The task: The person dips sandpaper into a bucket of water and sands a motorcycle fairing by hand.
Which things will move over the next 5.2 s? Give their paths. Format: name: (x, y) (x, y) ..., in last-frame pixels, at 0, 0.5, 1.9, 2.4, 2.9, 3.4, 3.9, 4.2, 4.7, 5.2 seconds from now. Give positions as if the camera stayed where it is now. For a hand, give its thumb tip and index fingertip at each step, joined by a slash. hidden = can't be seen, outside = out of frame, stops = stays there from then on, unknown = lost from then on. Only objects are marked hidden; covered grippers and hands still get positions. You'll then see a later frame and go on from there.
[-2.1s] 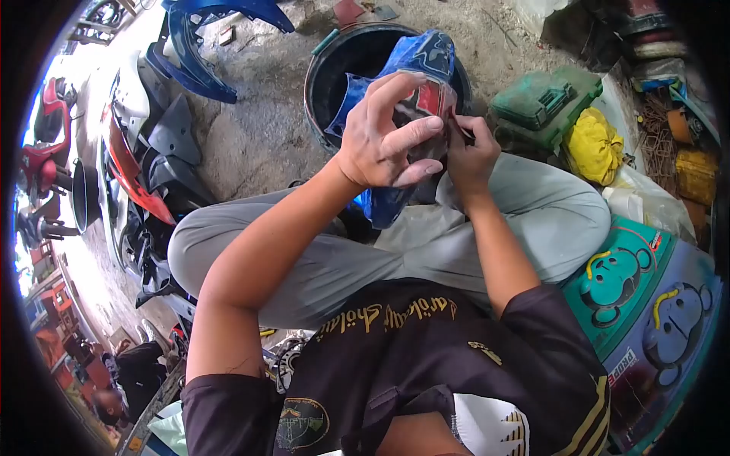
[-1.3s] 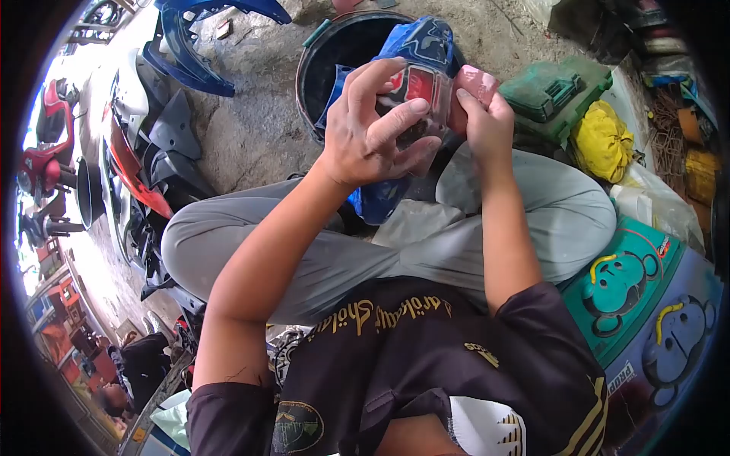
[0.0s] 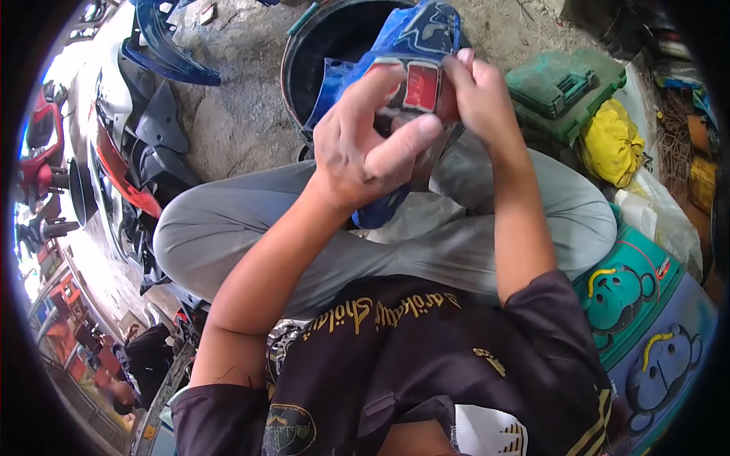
blue motorcycle fairing with red and grey panel: (405, 105) (403, 108) (397, 123) (412, 109) (421, 108) (422, 103) (418, 102) (420, 98) (420, 106) (420, 105)
left hand: (426, 129)/(450, 119) (416, 113)/(444, 107) (414, 119)/(448, 97) (415, 125)/(437, 97) (404, 130)/(422, 110) (399, 117)/(423, 99) (400, 123)/(423, 102) (398, 117)/(426, 99) (404, 125)/(429, 106) (404, 131)/(428, 111)
right hand: (445, 58)/(435, 69) (444, 68)/(443, 89) (449, 97)/(441, 84) (451, 95)/(443, 82) (456, 86)/(451, 72) (447, 100)/(445, 87) (440, 117)/(440, 102) (442, 116)/(444, 102) (436, 125)/(441, 117) (445, 104)/(444, 96)

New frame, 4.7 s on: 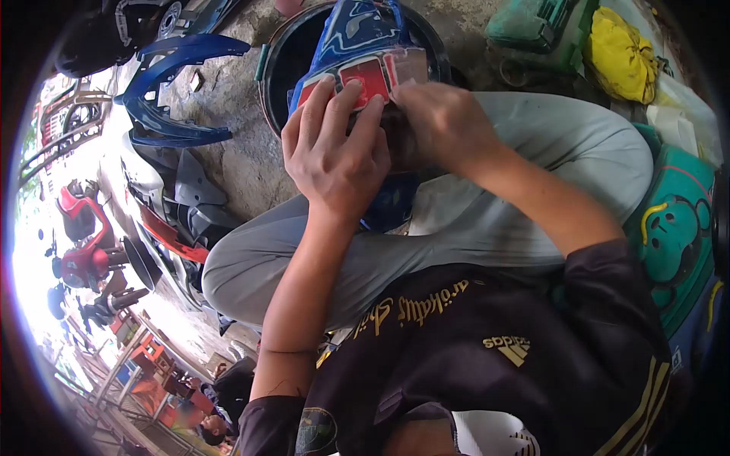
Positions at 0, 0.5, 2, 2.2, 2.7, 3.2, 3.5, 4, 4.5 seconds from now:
blue motorcycle fairing with red and grey panel: (370, 103) (370, 102) (367, 95) (367, 100) (365, 100) (366, 100) (366, 100) (362, 100) (351, 109)
left hand: (364, 126)/(376, 99) (367, 131)/(378, 104) (367, 133)/(376, 99) (366, 131)/(373, 99) (363, 130)/(373, 102) (367, 132)/(372, 100) (362, 123)/(370, 91) (357, 123)/(368, 91) (306, 100)/(310, 69)
right hand: (400, 112)/(402, 101) (401, 87)/(396, 80) (395, 85)/(395, 86) (395, 96)/(394, 97) (394, 100)/(390, 100) (390, 106)/(395, 110) (400, 82)/(398, 84) (403, 91)/(395, 80) (387, 96)/(376, 86)

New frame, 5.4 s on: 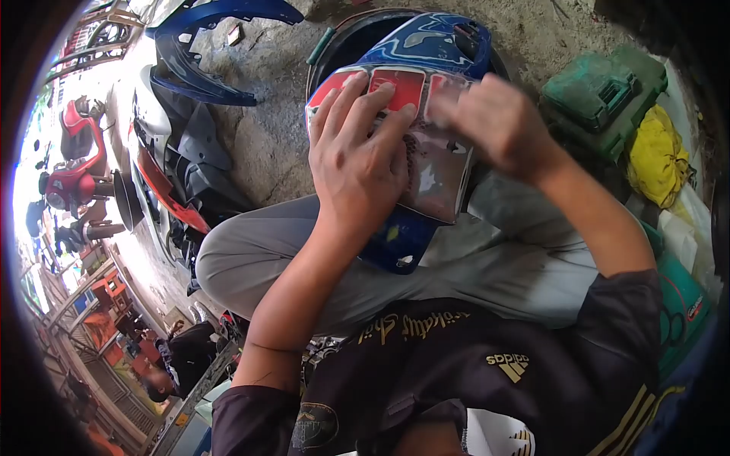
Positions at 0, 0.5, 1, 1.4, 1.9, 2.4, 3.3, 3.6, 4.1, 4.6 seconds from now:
left hand: (380, 139)/(408, 111) (392, 138)/(410, 111) (384, 137)/(412, 107) (386, 134)/(403, 107) (386, 128)/(403, 102) (382, 130)/(402, 104) (386, 127)/(403, 100) stops
right hand: (459, 125)/(438, 102) (458, 123)/(437, 101) (460, 106)/(441, 82) (447, 138)/(424, 121) (445, 139)/(421, 117) (446, 141)/(428, 123) (448, 110)/(430, 91) (445, 151)/(430, 136) (447, 139)/(431, 126) (451, 132)/(432, 114)

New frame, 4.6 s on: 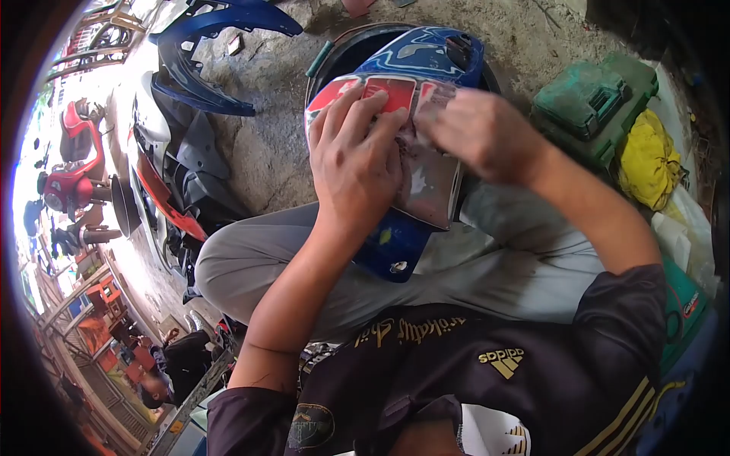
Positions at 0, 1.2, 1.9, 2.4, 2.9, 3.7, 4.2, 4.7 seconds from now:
right hand: (443, 142)/(425, 125) (448, 117)/(428, 97) (455, 99)/(439, 81) (452, 98)/(436, 80) (452, 108)/(441, 93) (440, 133)/(425, 120) (440, 117)/(420, 107) (440, 102)/(422, 91)

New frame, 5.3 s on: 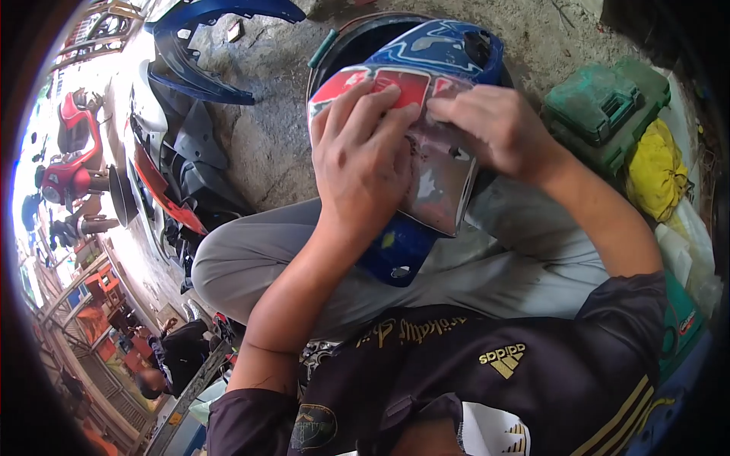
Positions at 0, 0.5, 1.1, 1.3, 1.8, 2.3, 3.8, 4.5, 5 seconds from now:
blue motorcycle fairing with red and grey panel: (413, 137) (411, 140) (409, 140) (410, 139) (409, 142) (406, 143) (407, 158) (350, 123) (339, 125)
pinkish piece of sandpaper: (443, 83) (442, 89) hidden hidden hidden hidden (480, 138) (435, 127) hidden
left hand: (394, 137)/(409, 109) (383, 133)/(407, 107) (383, 133)/(407, 106) (382, 132)/(406, 105) (387, 131)/(408, 107) (388, 125)/(401, 104) (423, 182)/(405, 116) (343, 111)/(324, 47) (337, 116)/(315, 51)
right hand: (450, 126)/(433, 109) (450, 109)/(441, 90) (448, 137)/(438, 121) (447, 134)/(436, 119) (452, 140)/(437, 126) (441, 120)/(434, 106) (484, 124)/(483, 124) (431, 136)/(428, 129) (440, 145)/(449, 140)

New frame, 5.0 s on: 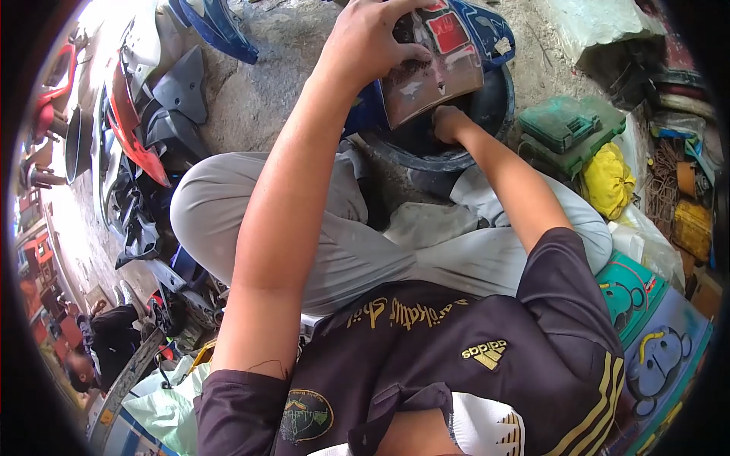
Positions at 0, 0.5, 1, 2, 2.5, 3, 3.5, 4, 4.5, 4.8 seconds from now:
left hand: (418, 53)/(433, 2) (419, 53)/(433, 3) (419, 52)/(433, 2) (421, 55)/(435, 4) (423, 69)/(437, 25) (427, 57)/(438, 13) (427, 52)/(436, 11) stops
right hand: (432, 133)/(439, 131) (437, 132)/(440, 130) (434, 128)/(433, 125) (475, 185)/(461, 170) (471, 174)/(453, 161) (425, 107)/(404, 87) (420, 122)/(409, 104) (426, 129)/(422, 125) (413, 105)/(407, 101) (402, 95)/(397, 89)

